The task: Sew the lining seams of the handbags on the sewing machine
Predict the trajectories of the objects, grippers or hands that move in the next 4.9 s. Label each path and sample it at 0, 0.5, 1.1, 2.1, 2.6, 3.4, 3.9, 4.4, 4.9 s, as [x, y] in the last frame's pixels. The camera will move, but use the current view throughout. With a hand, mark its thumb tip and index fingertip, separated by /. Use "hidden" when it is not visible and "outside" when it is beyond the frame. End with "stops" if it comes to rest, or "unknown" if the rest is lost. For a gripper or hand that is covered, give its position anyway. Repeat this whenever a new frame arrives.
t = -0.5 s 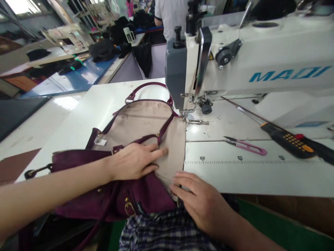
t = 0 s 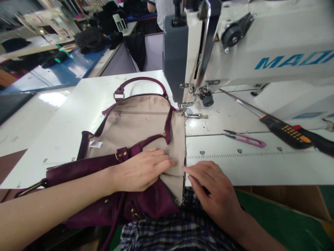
purple handbag with beige lining: [124, 160] [125, 161] [122, 162] [123, 145] [125, 126] [126, 117] [134, 115] [117, 148] [122, 163]
left hand: [161, 171]/[173, 170] [156, 171]/[181, 155] [171, 156]/[180, 139] [178, 147]/[186, 130] [179, 138]/[183, 124] [181, 132]/[186, 121] [153, 102]/[160, 105] [179, 185]/[183, 186] [170, 143]/[156, 131]
right hand: [193, 176]/[182, 171] [183, 186]/[173, 183] [185, 190]/[173, 183] [188, 169]/[177, 167] [185, 146]/[179, 148] [187, 133]/[177, 131] [183, 135]/[177, 133] [190, 147]/[183, 140] [189, 165]/[182, 170]

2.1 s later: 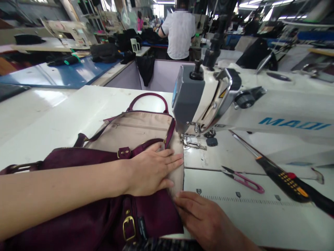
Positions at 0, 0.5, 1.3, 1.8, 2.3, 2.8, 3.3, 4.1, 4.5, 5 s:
purple handbag with beige lining: [112, 174] [119, 150] [123, 139] [132, 137] [104, 182] [105, 200] [104, 192] [107, 187] [113, 187] [120, 182]
left hand: [174, 182]/[185, 161] [177, 173]/[182, 154] [180, 165]/[186, 151] [154, 126]/[160, 128] [173, 247]/[178, 247] [167, 177]/[153, 159] [167, 160]/[168, 166] [169, 171]/[180, 158] [173, 170]/[180, 155] [171, 153]/[179, 146]
right hand: [185, 218]/[171, 210] [183, 185]/[175, 183] [185, 166]/[175, 162] [180, 166]/[175, 163] [188, 185]/[180, 174] [185, 209]/[176, 214] [186, 192]/[170, 181] [179, 191]/[168, 182] [182, 189]/[170, 182] [188, 170]/[176, 165]

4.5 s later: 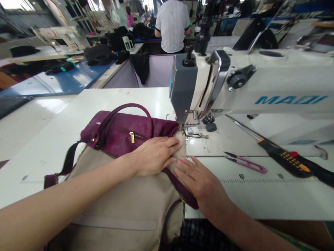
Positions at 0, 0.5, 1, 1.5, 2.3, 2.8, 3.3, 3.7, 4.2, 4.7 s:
purple handbag with beige lining: [123, 178] [129, 173] [127, 180] [127, 179] [132, 159] [130, 158] [133, 153] [132, 154] [132, 155] [131, 151]
left hand: [176, 159]/[183, 145] [173, 144]/[181, 137] [174, 160]/[179, 154] [175, 161]/[185, 154] [145, 231]/[175, 202] [145, 202]/[182, 185] [156, 190]/[178, 177] [156, 191]/[181, 181] [159, 188]/[179, 174] [165, 189]/[182, 176]
right hand: [186, 175]/[175, 170] [191, 157]/[179, 154] [187, 198]/[178, 197] [189, 200]/[178, 198] [189, 172]/[180, 171] [195, 182]/[182, 176] [192, 189]/[183, 183] [193, 188]/[184, 184] [200, 194]/[185, 184] [201, 185]/[184, 180]

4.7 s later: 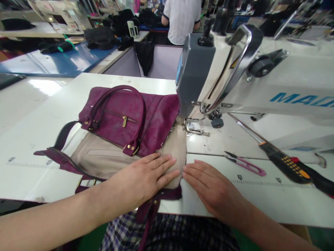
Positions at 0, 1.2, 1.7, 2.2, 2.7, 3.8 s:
purple handbag with beige lining: [128, 141] [137, 110] [136, 106] [88, 151] [78, 151] [87, 151]
left hand: [161, 184]/[179, 172] [168, 139]/[181, 136] [163, 127]/[175, 118] [107, 185]/[128, 170] [99, 195]/[123, 177] [94, 191]/[106, 185]
right hand: [199, 182]/[182, 176] [194, 152]/[185, 136] [195, 152]/[186, 140] [192, 153]/[184, 142] stops

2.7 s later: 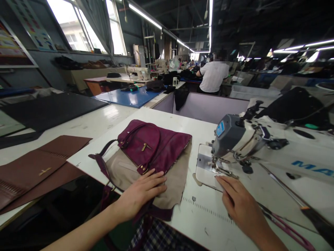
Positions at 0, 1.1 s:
left hand: [154, 197]/[167, 190] [152, 191]/[157, 191]

